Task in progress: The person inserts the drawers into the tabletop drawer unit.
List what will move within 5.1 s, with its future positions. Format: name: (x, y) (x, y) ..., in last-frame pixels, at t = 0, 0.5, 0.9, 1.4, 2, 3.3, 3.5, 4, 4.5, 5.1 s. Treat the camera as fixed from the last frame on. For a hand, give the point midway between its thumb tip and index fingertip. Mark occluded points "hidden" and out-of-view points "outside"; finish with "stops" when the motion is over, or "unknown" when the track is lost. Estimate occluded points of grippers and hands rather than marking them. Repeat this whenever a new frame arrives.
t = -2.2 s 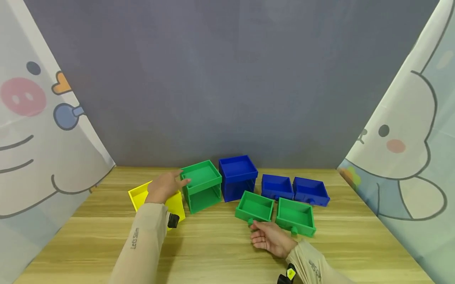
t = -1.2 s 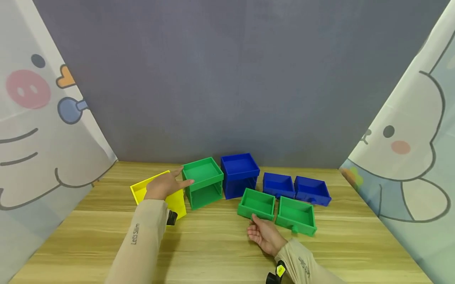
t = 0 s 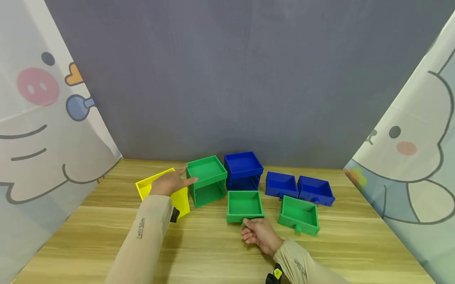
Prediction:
green plastic drawer: (245, 206) (225, 206) (221, 203) (217, 204) (216, 203) (213, 199) (213, 199) (212, 197) stops
right hand: (240, 229) (225, 230) (221, 226) (218, 226) (217, 223) (214, 214) (213, 212) (211, 209) (210, 205) (208, 203)

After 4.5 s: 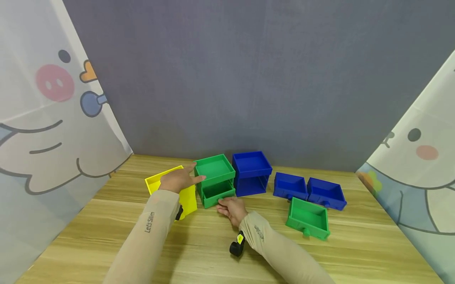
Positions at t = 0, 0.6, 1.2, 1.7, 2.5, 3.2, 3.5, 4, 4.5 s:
right hand: (217, 204) (215, 201) (215, 201) (226, 215) (285, 233) (308, 245) (307, 244) (306, 238) (305, 237)

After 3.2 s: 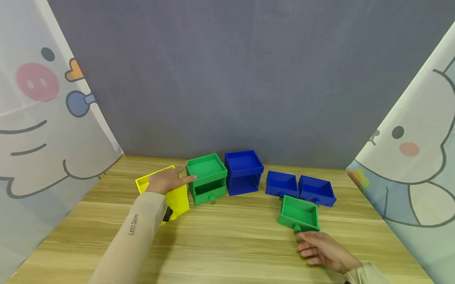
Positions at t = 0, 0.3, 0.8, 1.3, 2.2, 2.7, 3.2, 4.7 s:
green plastic drawer: (299, 214) (299, 214) (299, 214) (299, 214) (290, 204) (267, 201) (240, 202) (218, 199)
right hand: (299, 242) (298, 241) (297, 235) (296, 234) (290, 224) (268, 222) (242, 226) (218, 221)

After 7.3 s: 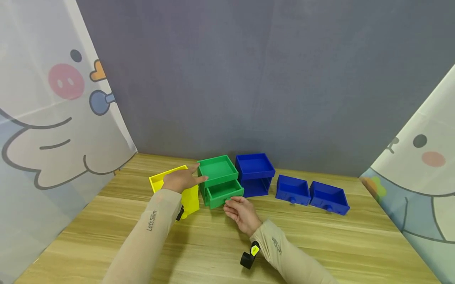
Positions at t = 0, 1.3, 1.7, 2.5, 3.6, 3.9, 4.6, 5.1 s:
green plastic drawer: (224, 193) (223, 190) (220, 191) (223, 190) (226, 183) stops
left hand: (200, 173) (200, 173) (200, 174) (200, 173) (199, 173) (200, 173) (229, 167) (237, 163)
right hand: (226, 204) (222, 197) (221, 195) (220, 192) (227, 191) (239, 193) (271, 199) (290, 208)

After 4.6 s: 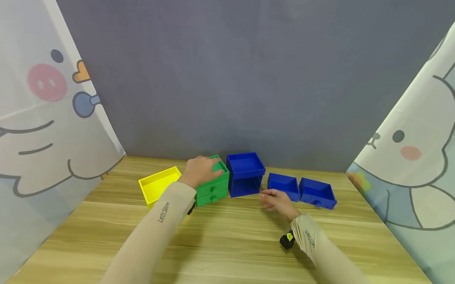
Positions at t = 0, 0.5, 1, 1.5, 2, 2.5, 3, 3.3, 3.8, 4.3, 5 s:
blue plastic drawer: (284, 186) (284, 186) (284, 186) (283, 185) (283, 185) (283, 188) (279, 193) (274, 198) (259, 200) (253, 197) (252, 195)
left hand: (220, 167) (229, 163) (235, 163) stops
right hand: (263, 197) (280, 205) (286, 208) (283, 201) (281, 199) (284, 200) (282, 208) (278, 215) (263, 219) (256, 216) (252, 213)

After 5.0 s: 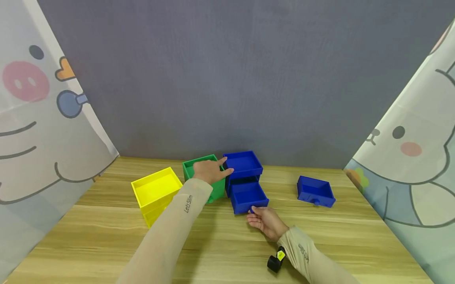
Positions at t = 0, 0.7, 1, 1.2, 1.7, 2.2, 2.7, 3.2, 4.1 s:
blue plastic drawer: (249, 197) (248, 196) (247, 195) (247, 193) (246, 192) (246, 192) stops
right hand: (250, 214) (249, 212) (247, 210) (247, 209) (246, 207) (245, 205) (245, 203) (248, 202) (245, 196)

